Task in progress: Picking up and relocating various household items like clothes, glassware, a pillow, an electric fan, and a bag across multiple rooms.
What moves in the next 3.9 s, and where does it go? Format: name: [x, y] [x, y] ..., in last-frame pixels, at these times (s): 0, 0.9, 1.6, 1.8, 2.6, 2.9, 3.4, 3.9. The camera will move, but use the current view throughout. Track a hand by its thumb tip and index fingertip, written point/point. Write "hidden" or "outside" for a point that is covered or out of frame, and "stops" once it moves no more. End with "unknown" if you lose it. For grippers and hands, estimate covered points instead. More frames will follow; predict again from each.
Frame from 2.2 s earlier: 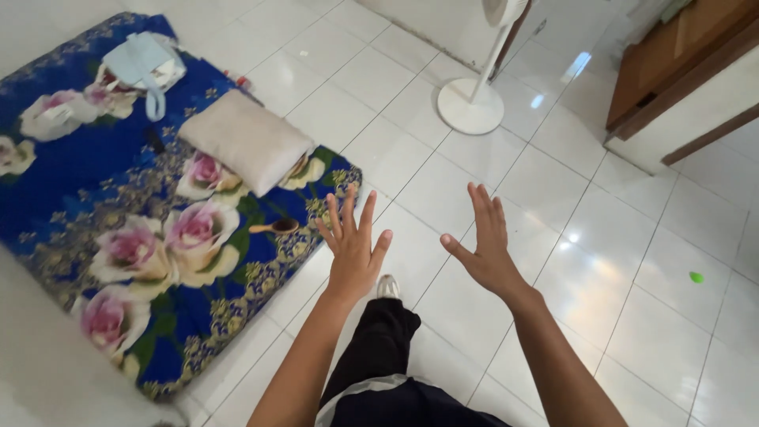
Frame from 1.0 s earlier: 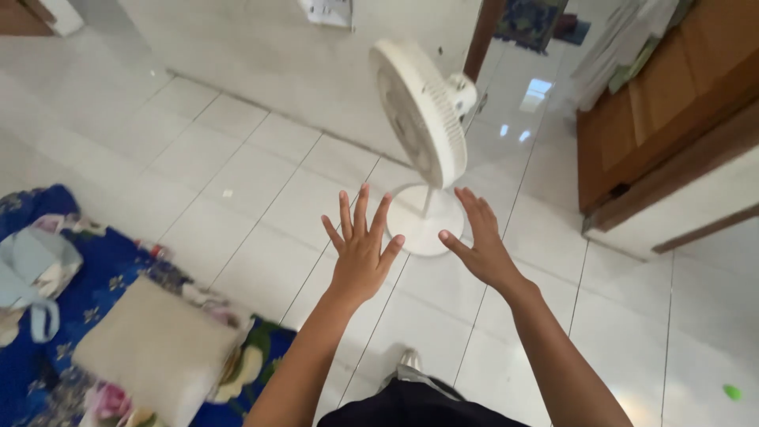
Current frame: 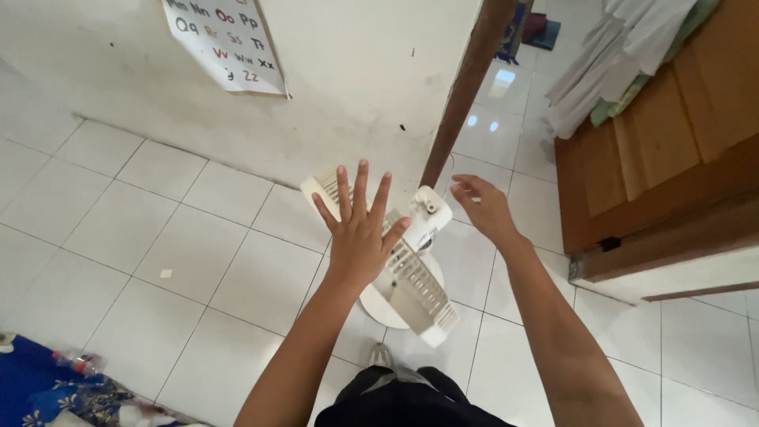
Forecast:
left hand: [408, 220]/[387, 174] [396, 177]/[367, 148] [382, 204]/[348, 177] [382, 210]/[349, 183] [334, 268]/[281, 250] [235, 351]/[164, 351] outside outside
right hand: [453, 189]/[455, 178] [415, 200]/[404, 196] [418, 202]/[412, 197] [415, 204]/[410, 195] [335, 252]/[293, 198] [244, 347]/[170, 308] outside outside

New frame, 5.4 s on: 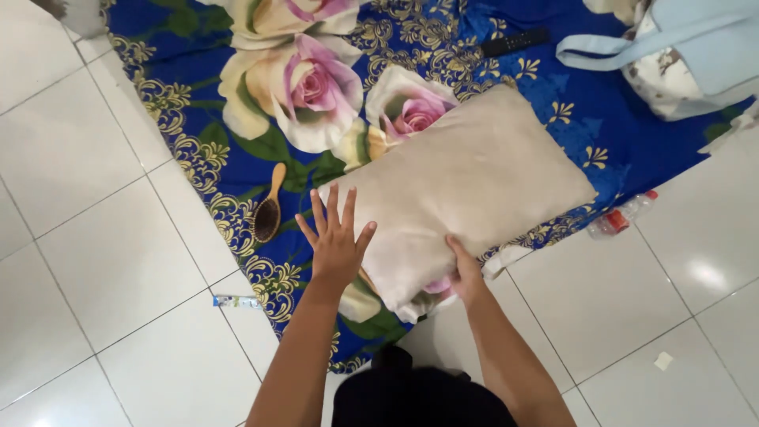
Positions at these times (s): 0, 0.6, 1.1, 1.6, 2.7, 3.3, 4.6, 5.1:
beige pillow: [457, 190] [529, 216] hidden hidden hidden hidden hidden hidden
left hand: [373, 224]/[352, 189] [418, 360]/[428, 255] unknown
right hand: [449, 236]/[446, 239] [613, 241]/[581, 231] unknown

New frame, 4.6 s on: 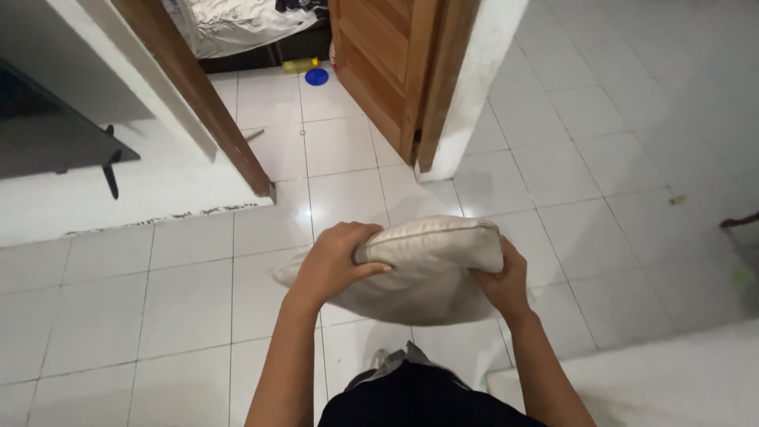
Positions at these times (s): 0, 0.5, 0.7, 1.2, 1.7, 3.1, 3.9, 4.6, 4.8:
beige pillow: [409, 270] [410, 176] [402, 146] [376, 101] [325, 57] outside outside stops
left hand: [390, 274]/[379, 236] [348, 109]/[324, 65] [343, 64]/[293, 21] outside outside outside outside outside outside
right hand: [469, 263]/[478, 236] [452, 108]/[466, 91] [442, 57]/[452, 39] outside outside outside outside outside outside

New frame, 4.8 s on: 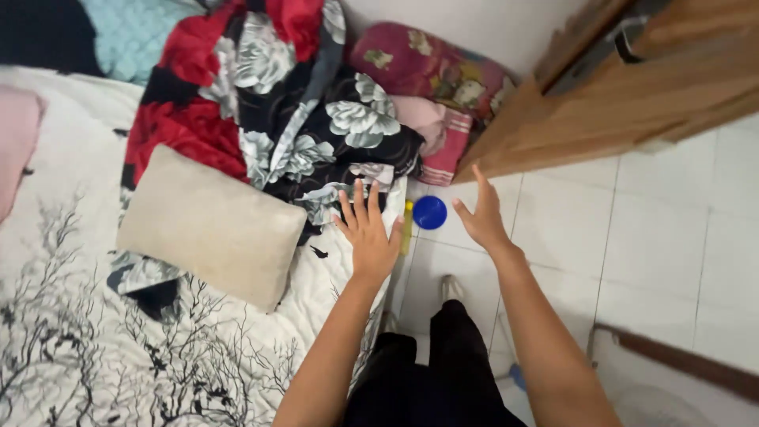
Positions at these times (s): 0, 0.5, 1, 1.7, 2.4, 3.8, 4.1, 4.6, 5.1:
yellow plastic bottle: [407, 228] [407, 228] [407, 228] [405, 221] [441, 191] [727, 189] outside outside outside
round blue lid: [429, 212] [429, 212] [429, 212] [433, 218] [474, 195] outside outside outside hidden
left hand: [402, 219]/[373, 186] [422, 216]/[415, 189] [430, 230]/[426, 210] [413, 245]/[393, 227] [442, 213]/[428, 194] [668, 217]/[705, 149] [755, 223]/outside outside outside
right hand: [454, 202]/[476, 168] [467, 223]/[483, 198] [458, 230]/[465, 212] [435, 244]/[435, 233] [464, 217]/[467, 215] outside outside outside unknown

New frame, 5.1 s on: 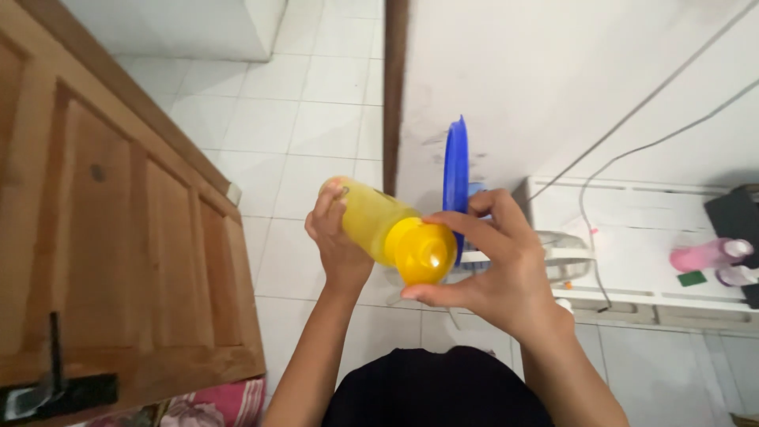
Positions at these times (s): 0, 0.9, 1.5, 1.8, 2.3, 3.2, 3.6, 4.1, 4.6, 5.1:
yellow plastic bottle: [394, 231] [697, 227] [654, 235] [645, 238] stops
round blue lid: [457, 187] [748, 196] [697, 226] [684, 242] [663, 259] [642, 284] stops
slim blue and orange packet: hidden [603, 237] [603, 237] [603, 237] [603, 237] [603, 237] [554, 266] [506, 390] [332, 366] [332, 366]
crumpled white tissue: [565, 307] [565, 307] [565, 307] [565, 307] [565, 307] [528, 330] [491, 330] [414, 340] [340, 350] [268, 359]
left hand: [375, 215]/[346, 200] [693, 236]/[693, 205] [618, 271]/[610, 252] [604, 277]/[596, 260] [569, 295]/[559, 281] [555, 344]/[542, 326] [520, 328]/[508, 319] [478, 346]/[467, 343] [364, 354]/[332, 363] [345, 397]/[316, 402]
right hand: [407, 290]/[438, 218] [704, 232]/[731, 213] [663, 227]/[684, 221] [682, 227]/[682, 238] [691, 263]/[680, 260] [548, 277]/[552, 249] [556, 275]/[550, 267] [496, 357]/[487, 345] [391, 361]/[381, 326] [417, 371]/[407, 341]

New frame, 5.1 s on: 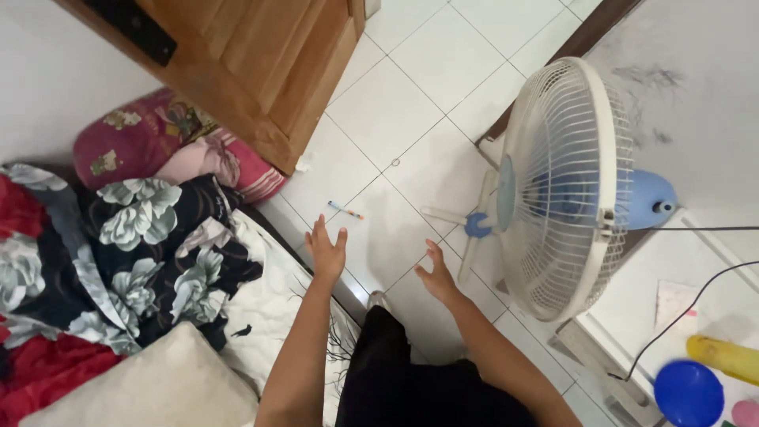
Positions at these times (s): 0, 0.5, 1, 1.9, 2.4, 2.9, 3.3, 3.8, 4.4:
small purple hair clip: hidden [464, 323] [464, 323] [464, 323] [436, 315] [463, 357] [590, 344] [635, 406] [374, 320]
left hand: [345, 230]/[321, 214] [418, 282]/[391, 264] [461, 365]/[432, 353] [405, 328]/[389, 319] [414, 342]/[406, 334] [457, 360]/[453, 357] [517, 368]/[508, 351] [558, 404]/[551, 381] [368, 298]/[364, 288]
right hand: [415, 266]/[427, 239] [490, 314]/[486, 292] [504, 342]/[499, 330] [469, 335]/[465, 317] [436, 315]/[439, 306] [466, 349]/[465, 344] [588, 339]/[589, 330] [619, 389]/[614, 374] [401, 305]/[391, 314]

